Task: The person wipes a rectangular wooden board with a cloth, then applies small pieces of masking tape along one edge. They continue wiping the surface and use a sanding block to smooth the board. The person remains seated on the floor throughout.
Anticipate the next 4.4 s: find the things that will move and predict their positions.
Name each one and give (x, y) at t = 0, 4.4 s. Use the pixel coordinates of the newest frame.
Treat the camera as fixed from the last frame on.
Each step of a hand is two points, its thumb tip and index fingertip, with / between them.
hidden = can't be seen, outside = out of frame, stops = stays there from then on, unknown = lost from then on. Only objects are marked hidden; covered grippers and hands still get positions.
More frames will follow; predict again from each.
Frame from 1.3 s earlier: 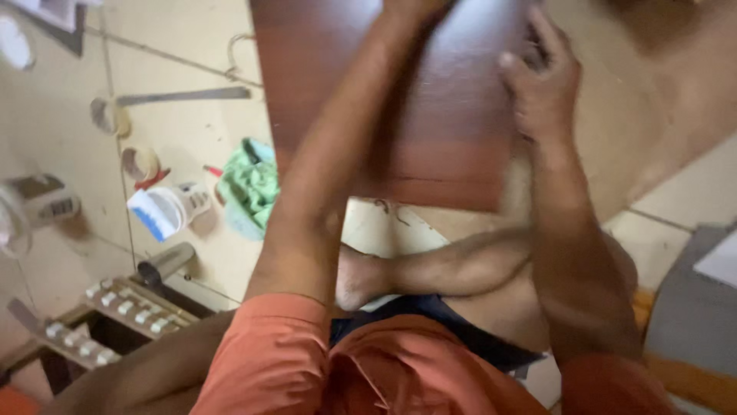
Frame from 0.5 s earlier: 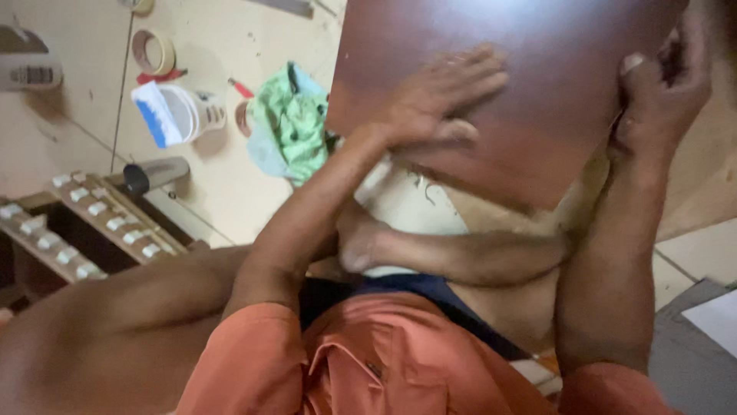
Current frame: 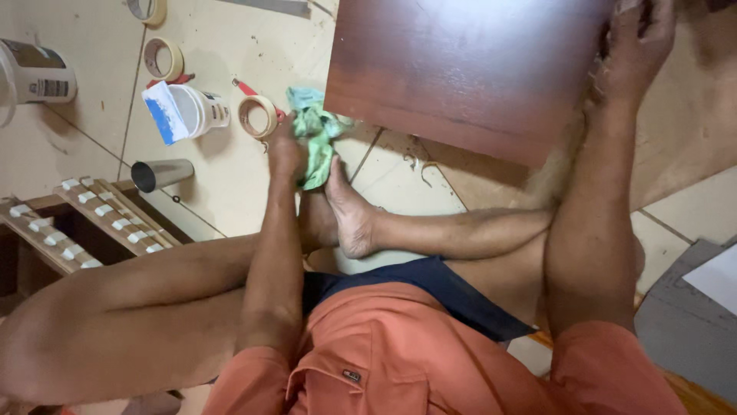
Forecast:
light green cloth: (314, 133) outside
left hand: (299, 134)/(286, 110) outside
right hand: outside/(626, 2) (576, 58)/(634, 8)

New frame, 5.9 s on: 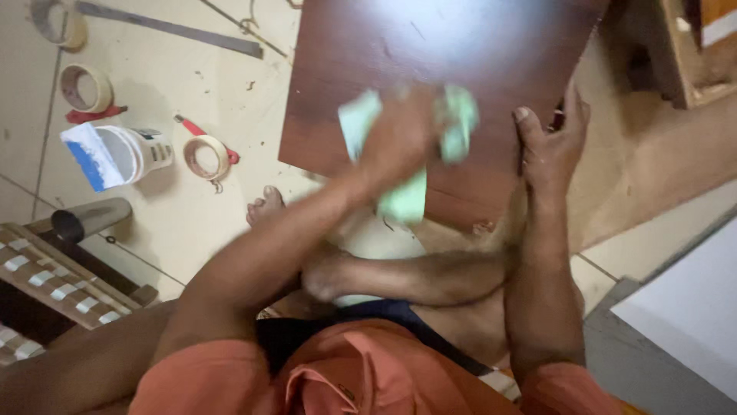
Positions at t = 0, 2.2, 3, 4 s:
light green cloth: (410, 144) (369, 114) (383, 110) (395, 124)
left hand: (447, 105)/(436, 74) (399, 62)/(399, 40) (418, 51)/(405, 42) (411, 85)/(418, 64)
right hand: (519, 111)/(567, 71) (517, 105)/(566, 68) (510, 104)/(557, 65) (503, 99)/(553, 60)

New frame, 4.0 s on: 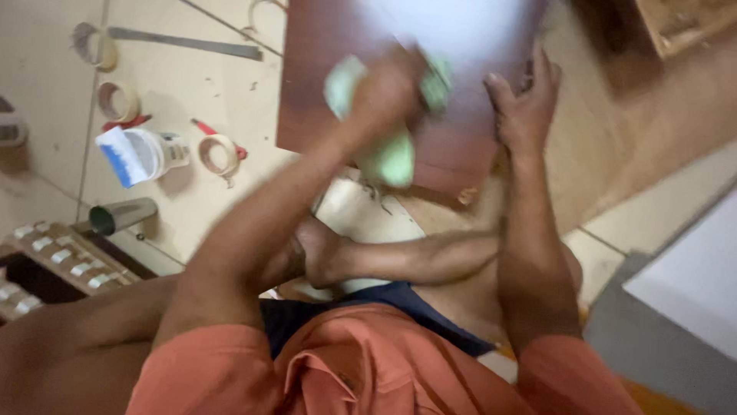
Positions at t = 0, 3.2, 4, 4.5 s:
light green cloth: (389, 113) (405, 177) (352, 196) (349, 188)
left hand: (401, 74)/(406, 55) (418, 178)/(438, 146) (376, 218)/(379, 181) (369, 197)/(369, 164)
right hand: (493, 81)/(537, 38) (500, 101)/(545, 81) (487, 176)/(484, 171) (538, 150)/(558, 126)

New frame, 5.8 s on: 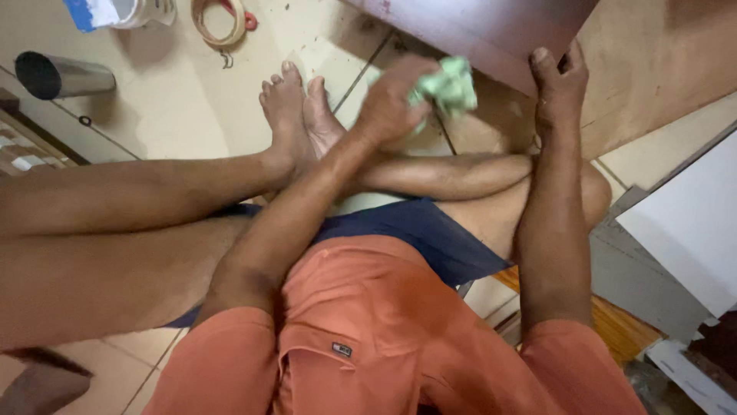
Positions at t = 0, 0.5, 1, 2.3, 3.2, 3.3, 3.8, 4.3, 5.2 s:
light green cloth: (431, 92) (377, 80) (382, 79) (259, 39) (240, 5) stops
roll of cream masking tape: (219, 18) (219, 18) (219, 18) hidden (216, 19) (213, 7) (362, 52) (421, 126) (408, 127)
left hand: (429, 101)/(440, 69) (381, 83)/(387, 12) (386, 75)/(391, 8) (234, 62)/(223, 28) (235, 39)/(222, 20) (243, 32)/(228, 13) (364, 104)/(362, 88) (385, 151)/(408, 132) (402, 179)/(412, 140)
right hand: (540, 49)/(548, 30) (543, 50)/(550, 30) (543, 51)/(551, 28) (539, 50)/(558, 21) (582, 52)/(582, 33) (598, 52)/(602, 34) (489, 115)/(504, 87) (424, 170)/(455, 126) (412, 176)/(436, 144)

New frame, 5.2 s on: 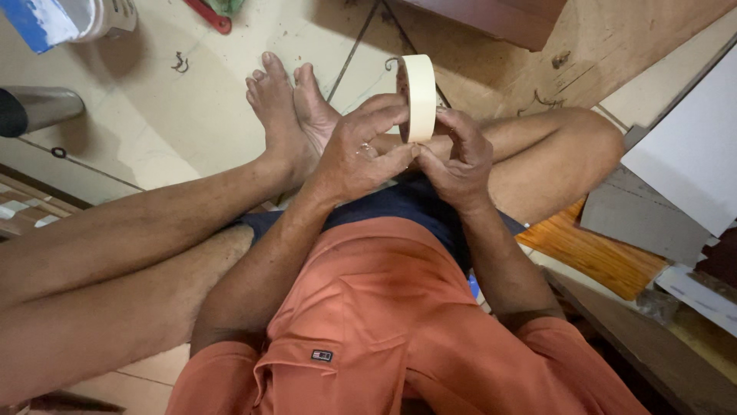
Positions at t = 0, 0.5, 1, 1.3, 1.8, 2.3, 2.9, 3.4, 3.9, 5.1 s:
roll of cream masking tape: (416, 98) (426, 100) (408, 93) (405, 95) (402, 103) (411, 104) (427, 114) (421, 140) (416, 153) (416, 159)
left hand: (412, 154)/(417, 112) (401, 151)/(415, 134) (392, 150)/(412, 125) (390, 144)/(409, 123) (395, 151)/(412, 131) (395, 155)/(413, 133) (397, 159)/(416, 141) (392, 168)/(412, 146) (391, 172)/(408, 160) (394, 164)/(411, 166)
right hand: (417, 149)/(439, 112) (449, 137)/(446, 99) (434, 125)/(438, 104) (431, 120)/(436, 106) (426, 123)/(433, 115) (429, 126)/(445, 108) (432, 147)/(453, 97) (420, 158)/(432, 103) (417, 169)/(433, 127) (414, 171)/(416, 140)

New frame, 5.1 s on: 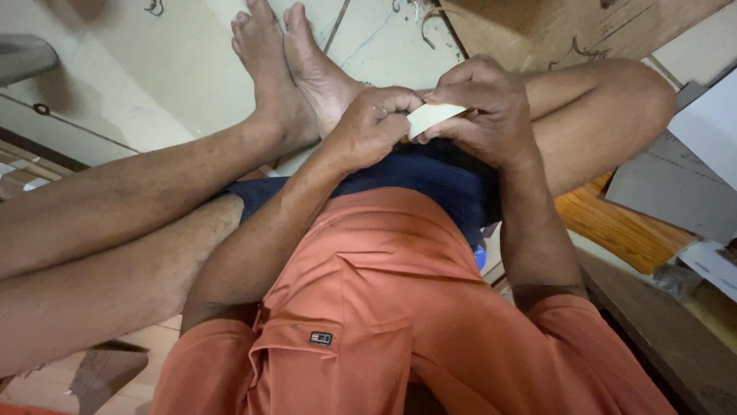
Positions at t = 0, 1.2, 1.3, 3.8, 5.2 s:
roll of cream masking tape: (431, 119) (397, 51) (390, 41) hidden (472, 54)
left hand: (405, 124)/(424, 126) (410, 93)/(408, 76) (407, 82)/(405, 61) unknown
right hand: (427, 133)/(431, 96) (424, 70)/(439, 64) (420, 69)/(433, 65) unknown

